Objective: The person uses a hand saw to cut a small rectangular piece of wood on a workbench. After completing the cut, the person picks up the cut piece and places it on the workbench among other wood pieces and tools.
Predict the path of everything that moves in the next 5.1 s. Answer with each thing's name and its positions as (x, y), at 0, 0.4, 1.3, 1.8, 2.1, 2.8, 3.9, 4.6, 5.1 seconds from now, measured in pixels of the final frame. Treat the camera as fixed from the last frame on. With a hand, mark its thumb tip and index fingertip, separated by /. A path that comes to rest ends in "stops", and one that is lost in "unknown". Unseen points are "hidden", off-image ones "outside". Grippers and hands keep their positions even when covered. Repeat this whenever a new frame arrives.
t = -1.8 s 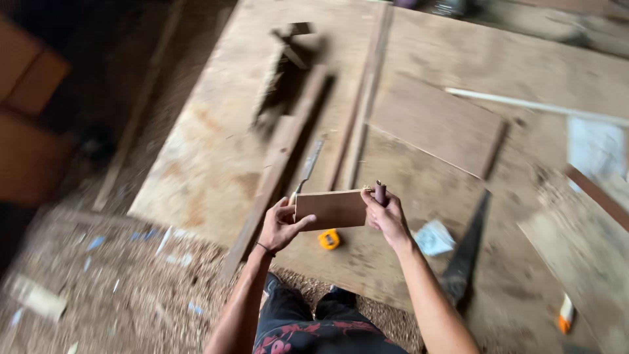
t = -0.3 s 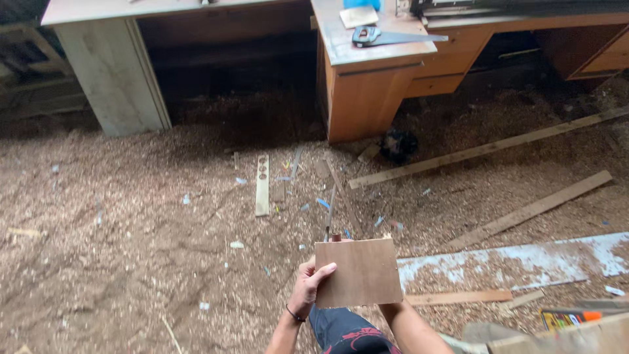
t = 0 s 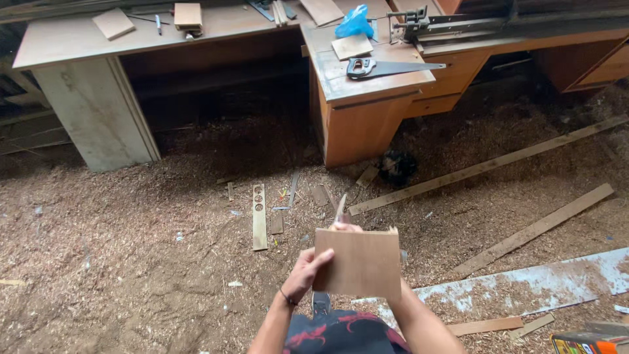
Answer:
small notched plywood piece: (358, 263) (313, 105) (345, 52) (334, 30) (334, 30) (334, 30) (334, 30) (334, 30) (321, 22)
wide chisel with wooden handle: (339, 212) (377, 125) (365, 76) (409, 71) (442, 68) (473, 102) (359, 44) (310, 22) (307, 15)
small purple stick: (365, 228) (383, 126) (367, 79) (408, 75) (440, 70) (469, 111) (367, 53) (319, 32) (308, 17)
left hand: (329, 254)/(338, 256) (293, 125)/(299, 129) (343, 89)/(343, 99) (404, 70)/(404, 86) (442, 67)/(441, 80) (474, 95)/(470, 109) (361, 37)/(365, 47) (315, 18)/(318, 27) (314, 16)/(310, 20)
right hand: (348, 241)/(339, 235) (373, 124)/(371, 131) (358, 76)/(366, 80) (402, 72)/(405, 78) (436, 70)/(441, 70) (465, 105)/(463, 110) (361, 49)/(360, 55) (324, 37)/(321, 40) (329, 33)/(335, 36)

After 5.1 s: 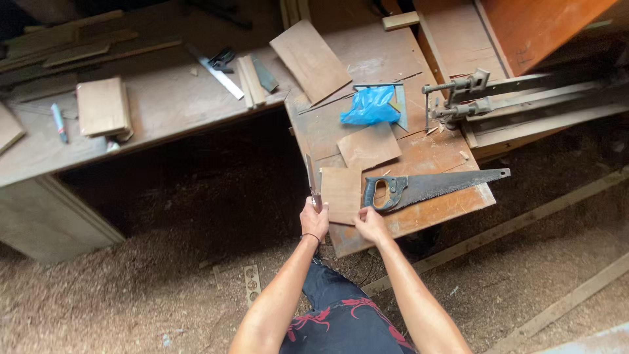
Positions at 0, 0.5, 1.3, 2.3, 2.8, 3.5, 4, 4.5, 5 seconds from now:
small notched plywood piece: (340, 195) (342, 159) (288, 105) (212, 94) (212, 94) (221, 86) (227, 80) (227, 75) (216, 79)
wide chisel with wooden handle: (314, 195) (314, 155) (252, 96) (193, 52) (224, 28) (247, 12) (248, 21) (240, 9) outside
small purple stick: (317, 202) (316, 170) (257, 116) (212, 79) (221, 74) (232, 67) (225, 75) (219, 65) (213, 72)
left hand: (328, 202)/(320, 205) (326, 168)/(321, 168) (265, 110)/(266, 112) (208, 72)/(203, 69) (233, 49)/(226, 38) (239, 58)/(219, 58) (230, 70)/(212, 58) (215, 60)/(207, 55) (214, 38)/(201, 33)
right hand: (354, 215)/(363, 210) (349, 180)/(355, 174) (297, 115)/(301, 109) (225, 73)/(222, 83) (228, 43)/(224, 51) (245, 20)/(248, 27) (253, 23)/(253, 28) (248, 13)/(243, 13) (193, 7)/(199, 7)

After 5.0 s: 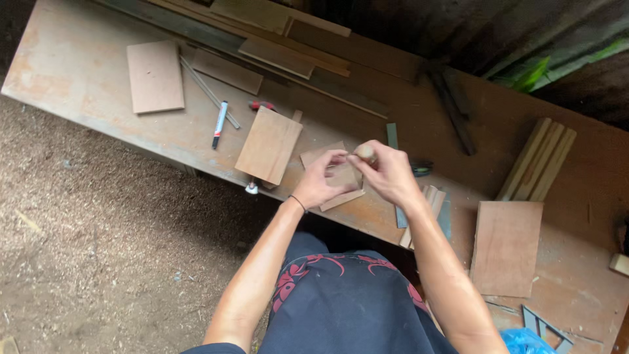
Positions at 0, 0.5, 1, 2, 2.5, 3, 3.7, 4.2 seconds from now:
wide chisel with wooden handle: (361, 162) (308, 169) (286, 177) (286, 177) (289, 171) (358, 187) (394, 178) (408, 176)
red claw hammer: (262, 105) (262, 105) (256, 170) (227, 96) (290, 116) (376, 132) (484, 132) (421, 142)
left hand: (351, 185)/(343, 154) (252, 176)/(232, 169) (248, 178)/(233, 160) (194, 140)/(193, 128) (270, 175)/(267, 137) (365, 198)/(369, 182) (408, 188)/(410, 171) (362, 197)/(364, 150)
right hand: (353, 157)/(361, 154) (270, 163)/(283, 155) (249, 182)/(250, 145) (254, 185)/(253, 157) (278, 163)/(296, 162) (399, 150)/(380, 166) (477, 136)/(484, 144) (409, 176)/(426, 160)

